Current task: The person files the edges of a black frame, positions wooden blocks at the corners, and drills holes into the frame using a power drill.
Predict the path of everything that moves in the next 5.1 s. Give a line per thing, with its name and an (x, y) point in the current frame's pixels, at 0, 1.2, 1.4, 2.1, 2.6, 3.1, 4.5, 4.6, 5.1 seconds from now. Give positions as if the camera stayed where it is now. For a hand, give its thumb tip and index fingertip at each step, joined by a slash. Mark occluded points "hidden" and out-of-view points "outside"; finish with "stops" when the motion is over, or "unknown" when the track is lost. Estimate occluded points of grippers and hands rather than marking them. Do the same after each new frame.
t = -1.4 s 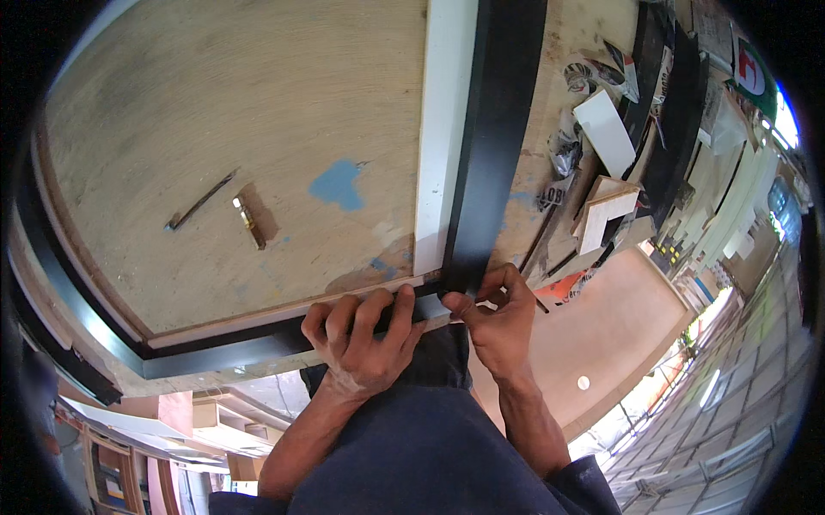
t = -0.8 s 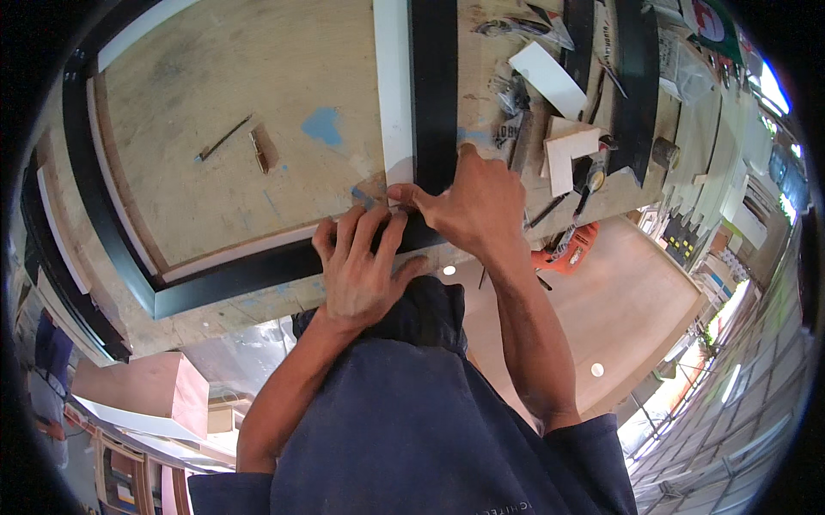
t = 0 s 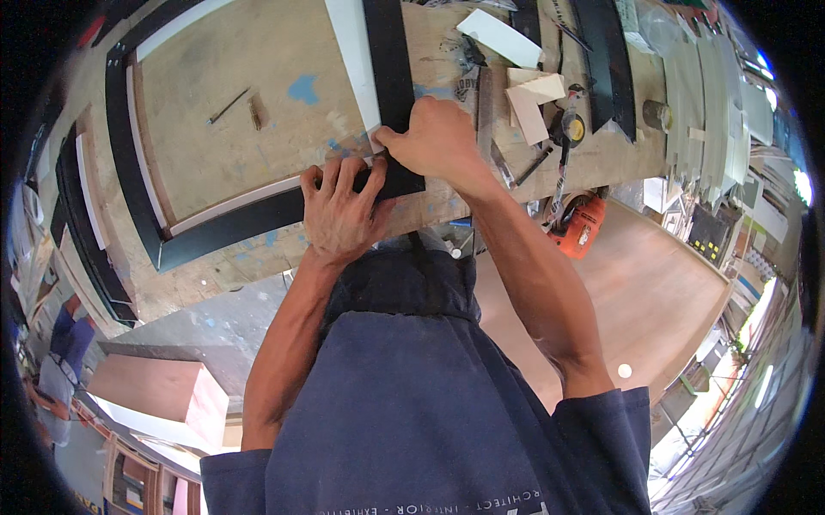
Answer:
L-shaped wooden block: (530, 99) (530, 99) (538, 91) (506, 180) (427, 179) (419, 183) (407, 174) stops
black square frame: (255, 109) (259, 87) (263, 86) (262, 90) (260, 88) (265, 84) (264, 86) stops
left hand: (393, 201)/(383, 160) (375, 191)/(380, 156) (375, 192)/(382, 156) (374, 199)/(386, 139) (386, 192)/(404, 130) (389, 216)/(403, 130) (378, 215)/(398, 130) (376, 212)/(398, 127) (376, 188)/(391, 122)
right hand: (379, 134)/(421, 134) (438, 156)/(455, 142) (500, 119)/(531, 103) (491, 186)/(525, 164) (428, 199)/(453, 178) (411, 215)/(439, 184) (409, 208)/(426, 183) (409, 207)/(427, 181) (410, 211)/(439, 156)

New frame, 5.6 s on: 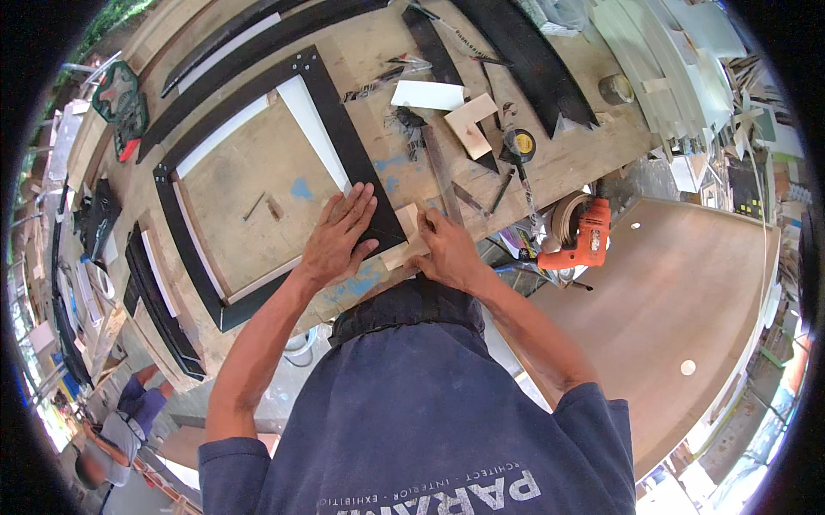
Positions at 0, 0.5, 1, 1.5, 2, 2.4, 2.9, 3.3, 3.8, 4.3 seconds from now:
left hand: (373, 242)/(375, 198) (376, 242)/(378, 202) (387, 242)/(392, 190) (388, 238)/(391, 199) (374, 229)/(358, 200) (313, 270)/(310, 265) (313, 309)/(312, 308) (302, 346)/(301, 345) (297, 288)/(297, 284) (356, 182)/(351, 180)
right hand: (413, 264)/(420, 218) (412, 268)/(419, 226) (410, 260)/(418, 236) (411, 260)/(416, 219) (423, 247)/(433, 201) (513, 180)/(521, 157) (475, 129)/(476, 103) (418, 208)/(398, 187) (439, 220)/(427, 202) (506, 306)/(512, 297)

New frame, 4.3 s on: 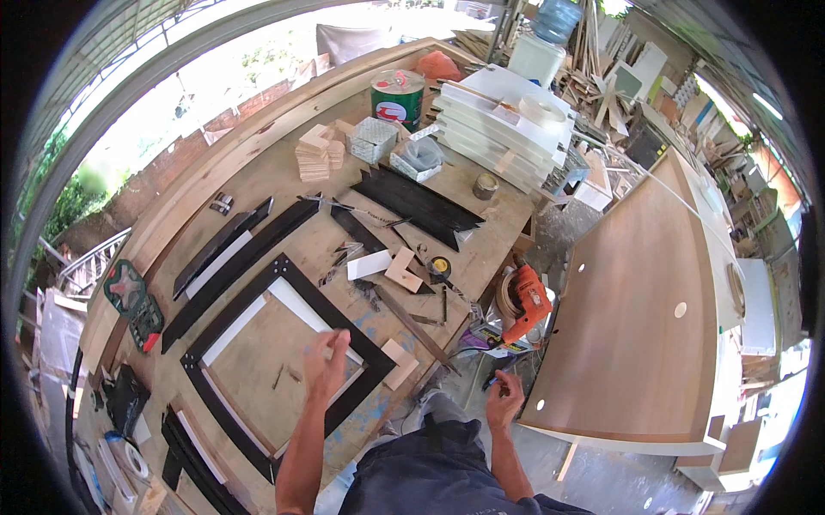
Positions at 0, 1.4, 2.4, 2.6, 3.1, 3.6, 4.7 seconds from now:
left hand: (345, 334)/(342, 336) (357, 155)/(364, 144) (352, 153)/(356, 150) (351, 158)/(358, 148) (352, 156)/(357, 145) (359, 151)/(356, 143) (313, 441)/(310, 436)
right hand: (497, 381)/(496, 371) (489, 264)/(490, 257) (492, 260)/(491, 253) (490, 265)/(490, 256) (487, 260)/(488, 251) (483, 256)/(487, 246) (474, 387)/(474, 383)

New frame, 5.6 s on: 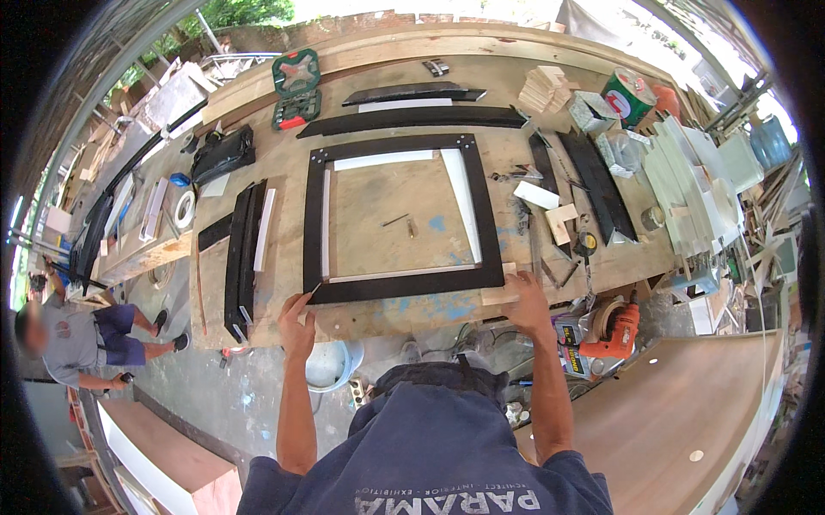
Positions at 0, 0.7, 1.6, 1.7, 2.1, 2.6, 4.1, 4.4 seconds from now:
left hand: (314, 315)/(307, 292) (308, 312)/(316, 288) (319, 321)/(325, 272) (321, 320)/(325, 273) (320, 317)/(325, 275) (309, 315)/(331, 286) (309, 325)/(332, 298) (305, 323)/(331, 297)
right hand: (505, 309)/(508, 276) (503, 312)/(504, 273) (353, 319)/(348, 285) (348, 318)/(343, 286) (349, 317)/(347, 286) (346, 312)/(344, 284) (347, 320)/(344, 291) (348, 319)/(342, 287)

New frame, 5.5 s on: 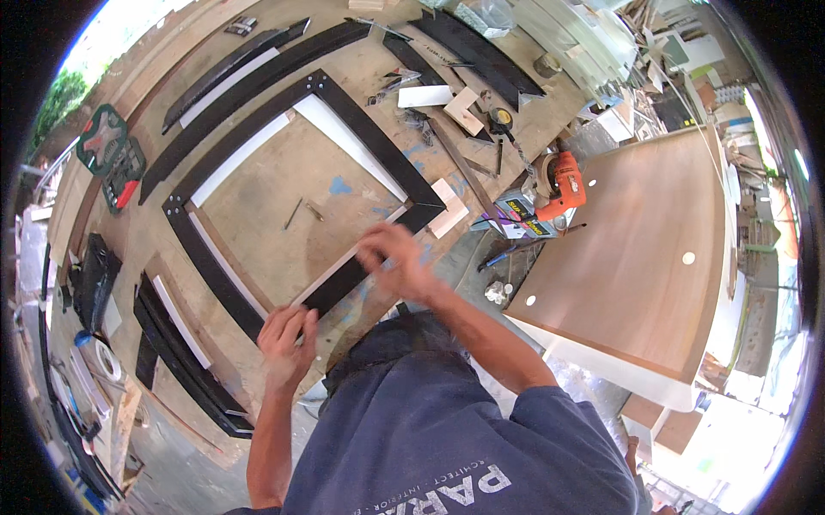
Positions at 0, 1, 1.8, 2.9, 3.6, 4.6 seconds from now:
black square frame: (298, 202) (288, 226) (292, 222) (290, 220) (294, 214) (292, 212)
left hand: (314, 324)/(304, 311) (426, 239)/(417, 216) (429, 230)/(421, 215) (432, 221)/(415, 212) (420, 223)/(414, 206) (424, 230)/(420, 203)
right hand: (364, 256)/(362, 244) (352, 164)/(369, 138) (354, 159)/(373, 133) (351, 158)/(371, 139) (370, 152)/(384, 138) (448, 235)/(438, 197)

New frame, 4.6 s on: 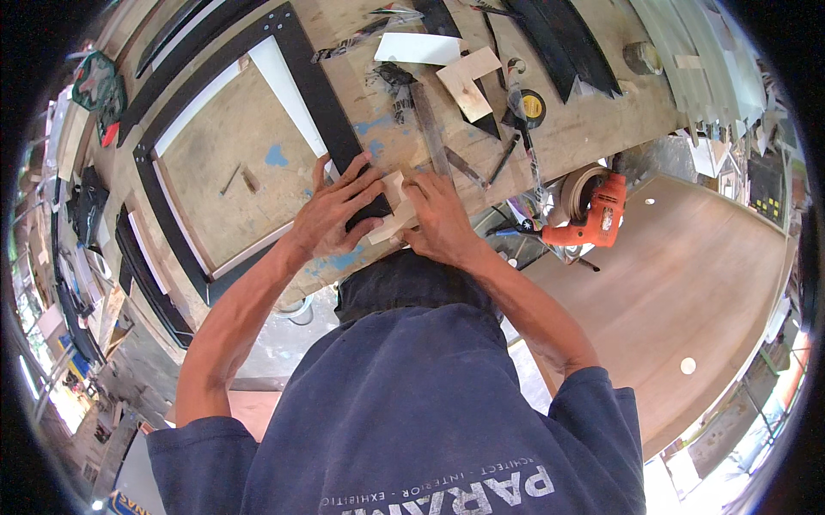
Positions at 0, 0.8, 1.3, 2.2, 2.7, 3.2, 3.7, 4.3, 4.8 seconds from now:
L-shaped wooden block: (397, 210) (390, 212) (381, 222) (400, 211) stops
orange power drill: (601, 211) (601, 211) (601, 211) (596, 205) (604, 205) (626, 272) (406, 367) (315, 358) (321, 339)
left hand: (377, 221)/(382, 187) (380, 216)/(379, 206) (374, 214)/(374, 210) (370, 195)/(381, 168) (219, 225)/(206, 211) (249, 235)/(250, 214) (372, 298)/(387, 322) (233, 328)/(253, 326) (235, 268)/(248, 282)
right hand: (406, 233)/(404, 187) (407, 225)/(404, 187) (393, 226)/(394, 182) (583, 211)/(595, 231) (590, 212)/(596, 213) (605, 285)/(615, 278) (408, 389)/(458, 369) (349, 379)/(370, 322) (355, 352)/(359, 308)

